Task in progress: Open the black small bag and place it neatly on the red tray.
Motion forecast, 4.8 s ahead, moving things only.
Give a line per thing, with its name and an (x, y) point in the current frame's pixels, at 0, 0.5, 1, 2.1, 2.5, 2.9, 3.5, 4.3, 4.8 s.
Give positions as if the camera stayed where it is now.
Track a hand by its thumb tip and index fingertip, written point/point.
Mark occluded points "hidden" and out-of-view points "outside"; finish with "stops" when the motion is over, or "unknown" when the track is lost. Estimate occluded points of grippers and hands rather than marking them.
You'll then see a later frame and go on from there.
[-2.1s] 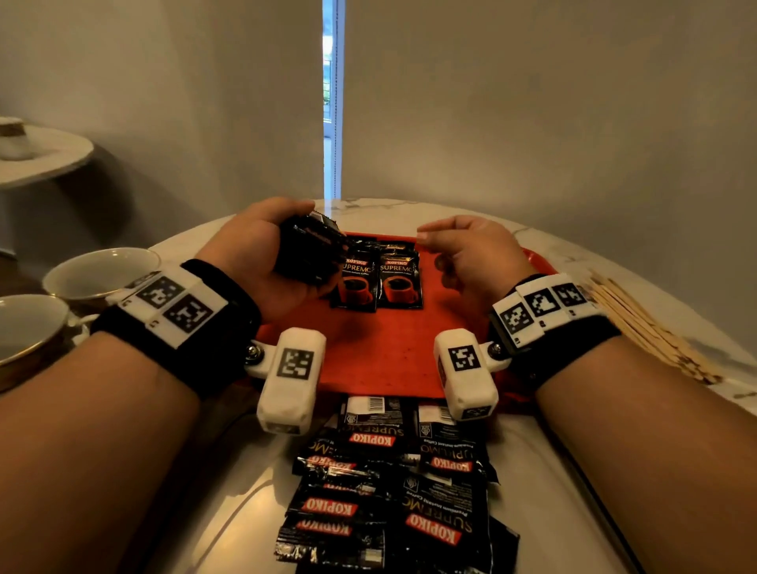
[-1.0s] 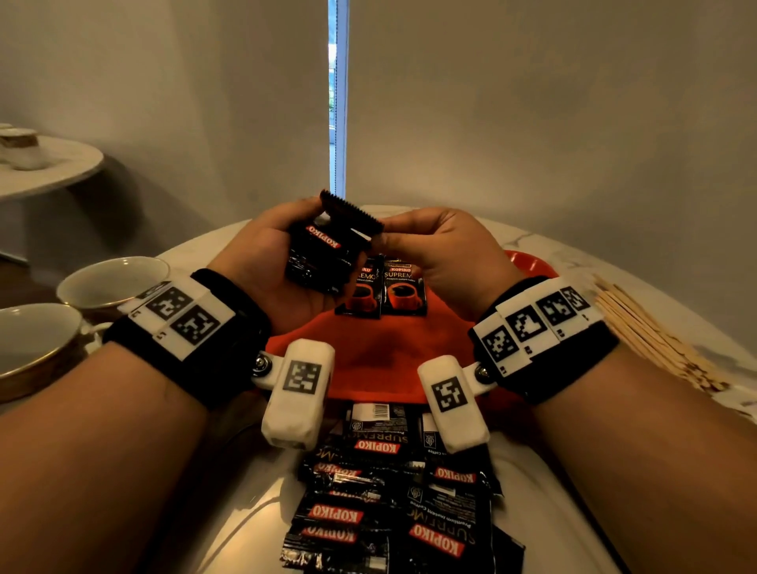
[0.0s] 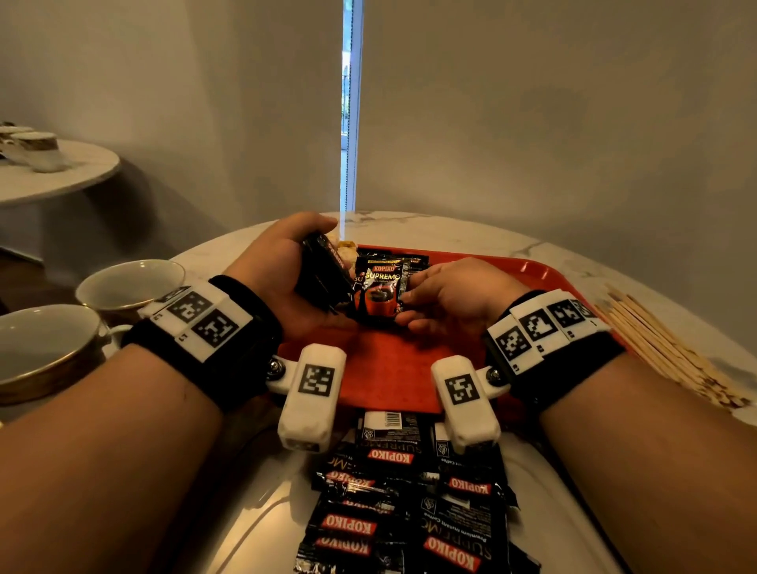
bunch of black coffee sachets: (324, 273) (325, 274) (324, 273) (325, 272) (321, 268) (320, 262) (343, 263) (342, 272) (327, 271)
black Kopiko coffee sachet: (383, 290) (377, 298) (370, 297) stops
black Kopiko coffee sachet: hidden hidden hidden hidden hidden hidden hidden (412, 218) (420, 293)
left hand: (346, 218)/(375, 255) (345, 222)/(369, 264) (342, 224)/(353, 254) (345, 221)/(365, 253) (332, 216)/(338, 237) (328, 206)/(335, 229) (352, 218)/(377, 226) (351, 208)/(361, 234) (336, 213)/(334, 230)
right hand: (409, 304)/(406, 288) (404, 306)/(401, 291) (396, 294)/(394, 298) (396, 290)/(397, 292) (412, 275)/(418, 288) (440, 261)/(461, 287) (413, 255)/(379, 221) (433, 210)/(432, 201) (440, 286)/(441, 276)

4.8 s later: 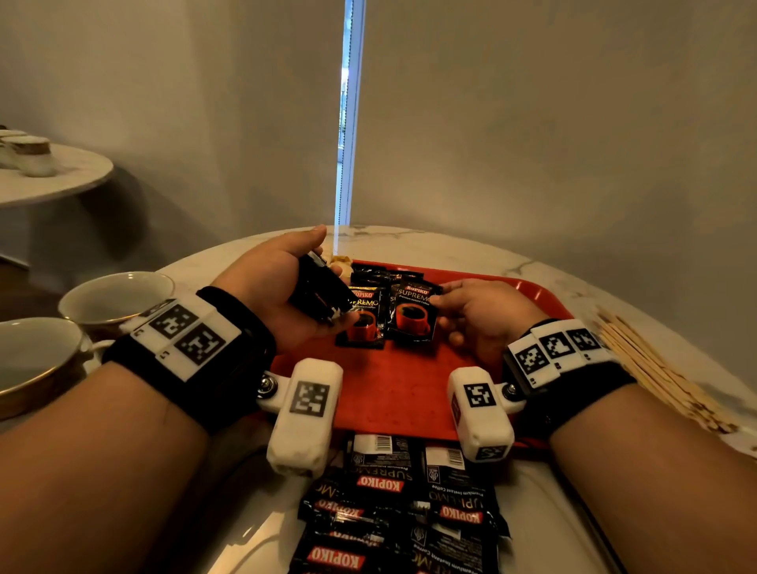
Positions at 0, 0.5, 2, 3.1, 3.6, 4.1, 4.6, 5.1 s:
bunch of black coffee sachets: (321, 288) (319, 297) (328, 304) (329, 303) (328, 303) (321, 294) (341, 286) (333, 292)
black Kopiko coffee sachet: (413, 310) (411, 321) (406, 326) (400, 323) (396, 321) (400, 329) stops
left hand: (331, 230)/(329, 248) (336, 245)/(350, 274) (347, 250)/(352, 273) (347, 249)/(354, 273) (345, 248)/(351, 270) (339, 239)/(341, 260) (341, 226)/(390, 253) (333, 216)/(372, 252)
right hand: (433, 304)/(434, 294) (428, 308)/(428, 310) (425, 310)/(431, 310) (400, 302)/(400, 334) (402, 297)/(402, 327) (402, 295)/(403, 323) (380, 311)/(353, 258) (382, 263)/(379, 253)

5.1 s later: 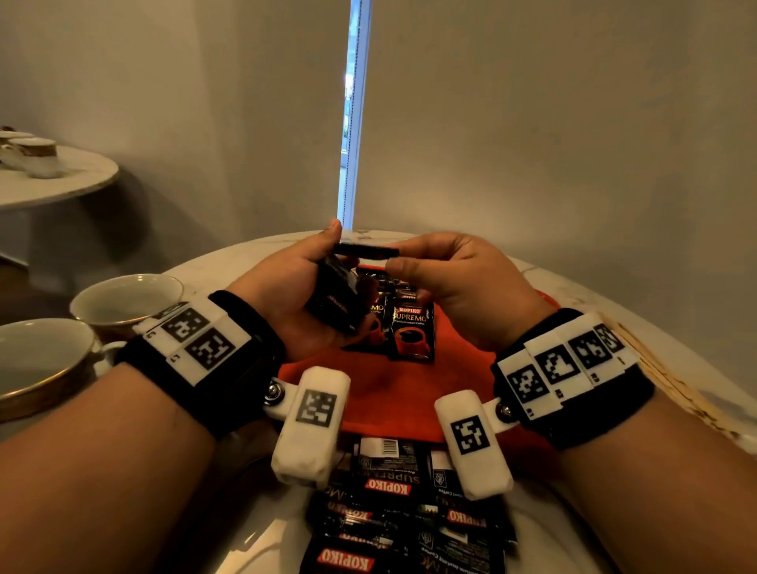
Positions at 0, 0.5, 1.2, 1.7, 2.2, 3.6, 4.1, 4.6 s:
bunch of black coffee sachets: (339, 296) (323, 299) (323, 326) (324, 330) (325, 331) (339, 296) (321, 294) (318, 297)
black Kopiko coffee sachet: (365, 252) (380, 308) (366, 324) (363, 328) stops
black Kopiko coffee sachet: hidden hidden hidden hidden hidden (371, 268) (426, 269) (416, 332)
left hand: (341, 221)/(378, 257) (347, 258)/(352, 271) (358, 294)/(363, 300) (358, 302)/(365, 309) (357, 304)/(365, 310) (359, 244)/(390, 259) (349, 252)/(355, 266) (342, 247)/(346, 264)
right hand: (389, 268)/(386, 258) (406, 286)/(412, 284) (388, 292)/(386, 296) (381, 292)/(381, 298) (381, 287)/(384, 301) (393, 297)/(377, 267) (438, 253)/(439, 243) (431, 316)/(425, 301)

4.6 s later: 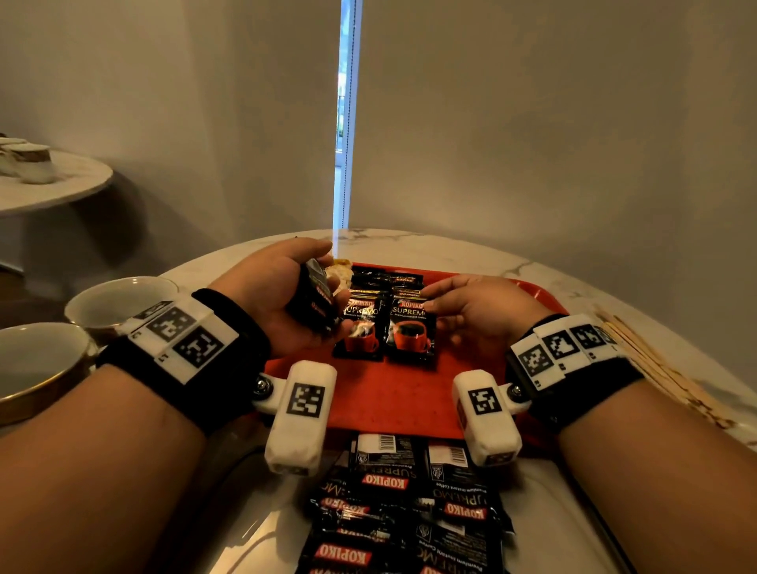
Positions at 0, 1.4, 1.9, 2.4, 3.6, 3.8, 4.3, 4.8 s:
bunch of black coffee sachets: (313, 296) (326, 290) (348, 280) (350, 294) (315, 284) (319, 295) (309, 289) (308, 281)
black Kopiko coffee sachet: hidden hidden hidden (371, 266) (394, 307) (404, 324) (411, 340) (410, 342)
left hand: (336, 246)/(340, 262) (326, 250)/(360, 254) (342, 241)/(380, 247) (359, 240)/(390, 241) (335, 272)/(351, 247) (338, 278)/(359, 262) (327, 251)/(342, 256) (316, 242)/(344, 254)
right hand: (427, 313)/(421, 298) (428, 301)/(429, 294) (413, 293)/(379, 242) (386, 303)/(374, 262) (407, 290)/(407, 279) (423, 304)/(407, 294) (429, 319)/(416, 306) (431, 321)/(424, 309)

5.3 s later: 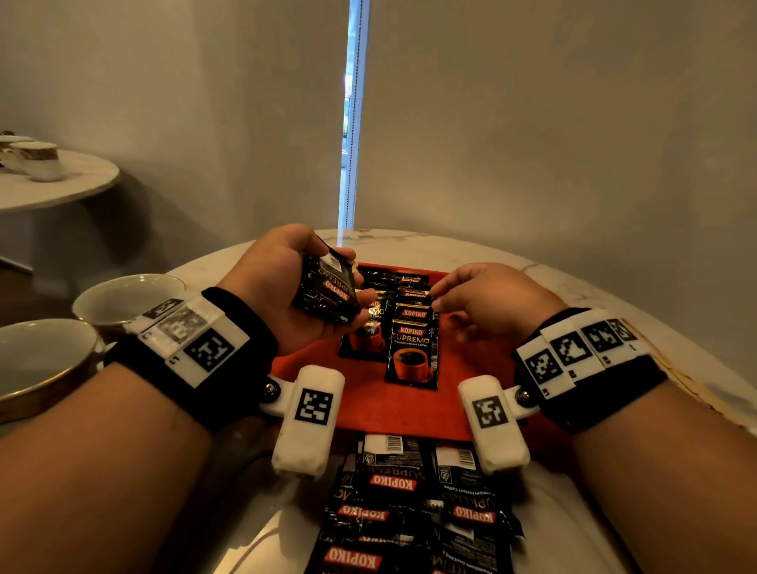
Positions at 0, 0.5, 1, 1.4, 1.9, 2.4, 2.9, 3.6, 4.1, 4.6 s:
bunch of black coffee sachets: (326, 285) (325, 287) (325, 289) (330, 289) (330, 290) (331, 292) (345, 291) (329, 309) (322, 302) (323, 310)
black Kopiko coffee sachet: hidden hidden hidden hidden hidden hidden hidden (354, 294) (380, 313) (371, 324)
left hand: (330, 252)/(361, 253) (328, 254)/(359, 253) (330, 256)/(357, 254) (333, 256)/(363, 254) (333, 259)/(360, 256) (334, 261)/(361, 257) (352, 271)/(366, 273) (355, 269)/(374, 282) (343, 273)/(368, 271) (345, 284)/(368, 281)
right hand: (439, 310)/(434, 301) (400, 347)/(395, 357) (411, 336)/(401, 349) (412, 335)/(401, 345) (405, 359)/(402, 383) (407, 358)/(403, 374) (405, 327)/(399, 323) (373, 290)/(362, 281) (400, 296)/(399, 288) (398, 308)/(393, 300)

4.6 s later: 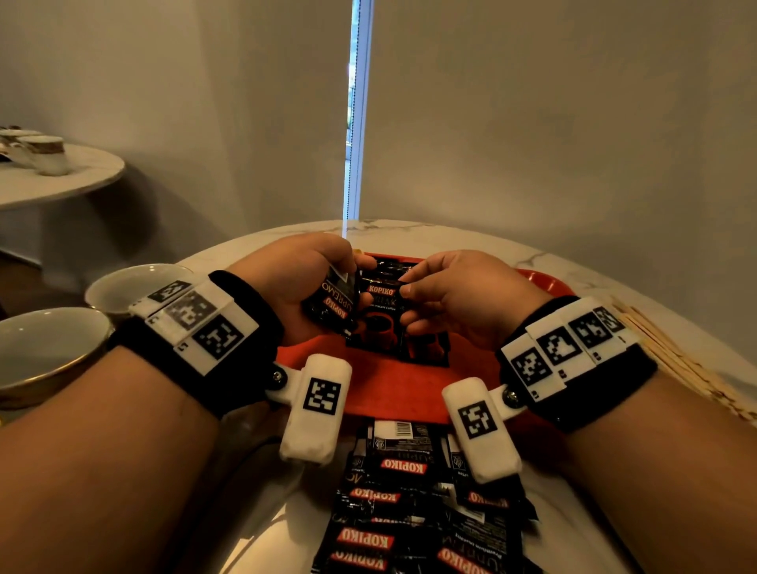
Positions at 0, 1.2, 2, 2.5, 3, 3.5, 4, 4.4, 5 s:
bunch of black coffee sachets: (331, 298) (331, 307) (329, 281) (344, 268) (339, 287) (328, 282) stops
black Kopiko coffee sachet: (378, 312) (366, 316) (366, 326) stops
black Kopiko coffee sachet: hidden hidden hidden hidden (362, 269) (418, 281) (423, 330) stops
left hand: (353, 272)/(376, 269) (351, 278)/(368, 277) (341, 243)/(368, 255) (348, 240)/(374, 234) (355, 240)/(376, 256) (342, 245)/(363, 260) stops
right hand: (405, 296)/(401, 288) (373, 304)/(369, 318) (379, 302)/(364, 313) (395, 297)/(372, 251) (383, 284)/(372, 267) (439, 268)/(435, 255) (441, 303)/(439, 298) (436, 314)/(437, 304) (437, 304)/(435, 298)

